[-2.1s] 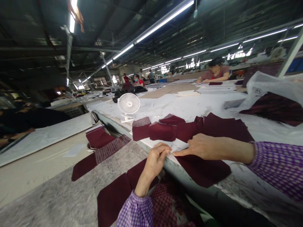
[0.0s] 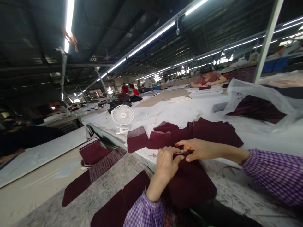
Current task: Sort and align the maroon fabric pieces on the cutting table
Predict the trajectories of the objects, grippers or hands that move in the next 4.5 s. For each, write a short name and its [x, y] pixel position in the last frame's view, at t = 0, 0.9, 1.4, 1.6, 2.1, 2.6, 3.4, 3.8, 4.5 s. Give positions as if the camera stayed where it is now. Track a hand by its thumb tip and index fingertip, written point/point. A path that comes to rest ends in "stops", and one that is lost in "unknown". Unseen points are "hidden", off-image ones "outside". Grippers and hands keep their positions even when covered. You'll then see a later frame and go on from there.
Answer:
maroon fabric piece: [191, 180] [192, 176] [191, 176] [189, 177] [184, 178] [182, 179] [180, 180] [179, 179] [177, 181]
left hand: [179, 155]/[180, 152] [179, 155]/[184, 154] [180, 153]/[184, 155] [176, 156]/[179, 156] [166, 159]/[168, 162] [161, 160]/[163, 160] [160, 159]/[163, 162] stops
right hand: [189, 158]/[175, 145] [189, 149]/[191, 154] [193, 148]/[185, 152] [191, 153]/[183, 156] [194, 155]/[178, 158] [187, 153]/[170, 159] [187, 153]/[170, 159] [186, 153]/[169, 160] [182, 152]/[166, 162]

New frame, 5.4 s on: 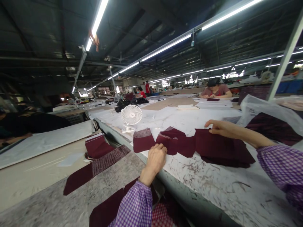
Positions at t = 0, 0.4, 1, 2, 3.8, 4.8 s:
maroon fabric piece: [167, 143] [163, 141] [194, 179] [191, 186] [194, 183] [190, 184]
left hand: [165, 152]/[167, 154] [158, 147]/[160, 147] [189, 181]/[191, 183] [180, 156]/[183, 160] [184, 160]/[189, 161] [173, 162]/[175, 165]

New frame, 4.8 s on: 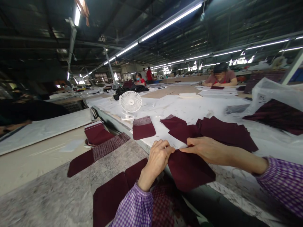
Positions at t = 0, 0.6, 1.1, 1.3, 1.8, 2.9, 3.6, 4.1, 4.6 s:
maroon fabric piece: [190, 170] [189, 170] [189, 170] [188, 171] [189, 169] [222, 136] [234, 129] stops
maroon fabric piece: [184, 133] [184, 133] [184, 133] [184, 133] [184, 133] [188, 130] [169, 145] [160, 158] [176, 160]
left hand: [173, 149]/[175, 152] [167, 151]/[169, 152] [163, 150]/[165, 154] [162, 153]/[166, 152] [155, 147]/[159, 148] [190, 143]/[192, 140] [174, 153]/[170, 156] [162, 160]/[158, 163] [189, 176]/[187, 184]
right hand: [196, 149]/[180, 151] [192, 146]/[174, 153] [190, 145]/[172, 152] [189, 144]/[169, 152] [180, 152]/[172, 150] [220, 129]/[215, 124] [176, 128]/[176, 134] [185, 125]/[187, 121] [181, 143]/[177, 133]

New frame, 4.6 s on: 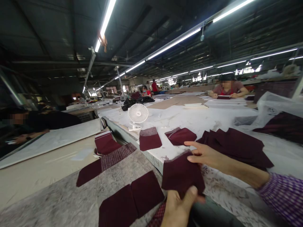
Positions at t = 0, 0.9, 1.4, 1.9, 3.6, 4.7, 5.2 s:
maroon fabric piece: [183, 174] [203, 182] [202, 183] [203, 182] [196, 182] [231, 148] [236, 142]
maroon fabric piece: [183, 136] [183, 136] [183, 136] [183, 136] [183, 136] [184, 135] [174, 132]
left hand: [196, 191]/[195, 201] [192, 159]/[195, 159] [189, 158]/[195, 160] [188, 159]/[196, 162] [171, 162]/[174, 167] [184, 145]/[188, 143] [167, 135]/[167, 134]
right hand: [187, 156]/[183, 145] [199, 154]/[199, 158] [199, 156]/[200, 159] [206, 155]/[197, 157] [194, 159]/[178, 165] [225, 135]/[224, 135] [181, 141]/[179, 140]

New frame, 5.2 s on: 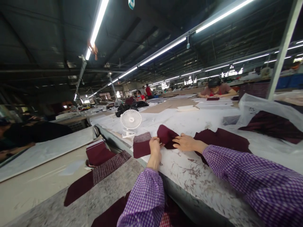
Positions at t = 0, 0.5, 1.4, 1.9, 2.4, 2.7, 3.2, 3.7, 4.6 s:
maroon fabric piece: [167, 136] [173, 149] [189, 190] [195, 181] [196, 182] [195, 182] [194, 183] [191, 190] [192, 202]
left hand: [160, 139]/[160, 139] [166, 160]/[166, 160] [177, 163]/[178, 159] [183, 161]/[188, 159] [183, 161]/[189, 161] [180, 161]/[188, 161] [180, 162]/[186, 162] [171, 164]/[174, 167] [165, 166]/[169, 169]
right hand: [174, 144]/[173, 143] [175, 137]/[175, 145] [190, 165]/[182, 161] [196, 155]/[193, 157] [195, 158]/[195, 160] [196, 158]/[195, 162] unknown

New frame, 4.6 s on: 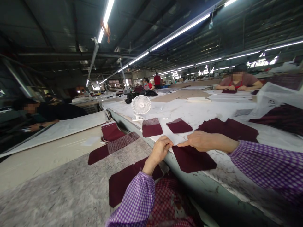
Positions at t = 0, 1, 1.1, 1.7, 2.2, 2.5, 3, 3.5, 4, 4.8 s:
maroon fabric piece: [194, 158] [231, 131] [242, 129] stops
maroon fabric piece: [179, 126] [179, 126] [181, 127] [180, 141] [175, 139] [130, 120] [178, 129] [204, 165] [210, 171] [209, 172]
maroon fabric piece: hidden hidden hidden hidden [182, 147] [178, 141] [187, 139] stops
left hand: [171, 144]/[174, 147] [175, 131]/[178, 133] [171, 132]/[174, 133] [180, 144]/[177, 143] [166, 132]/[164, 137] [134, 122]/[139, 124] [163, 123]/[164, 125] [205, 174]/[204, 171] [198, 149]/[203, 150] [198, 149]/[203, 151]
right hand: [193, 143]/[180, 147] [223, 120]/[221, 122] [212, 120]/[208, 122] [184, 138]/[183, 140] [183, 143]/[182, 142] [184, 144]/[181, 141] [198, 132]/[204, 157] [204, 158]/[191, 146] [217, 158]/[204, 149] [210, 147]/[209, 151]

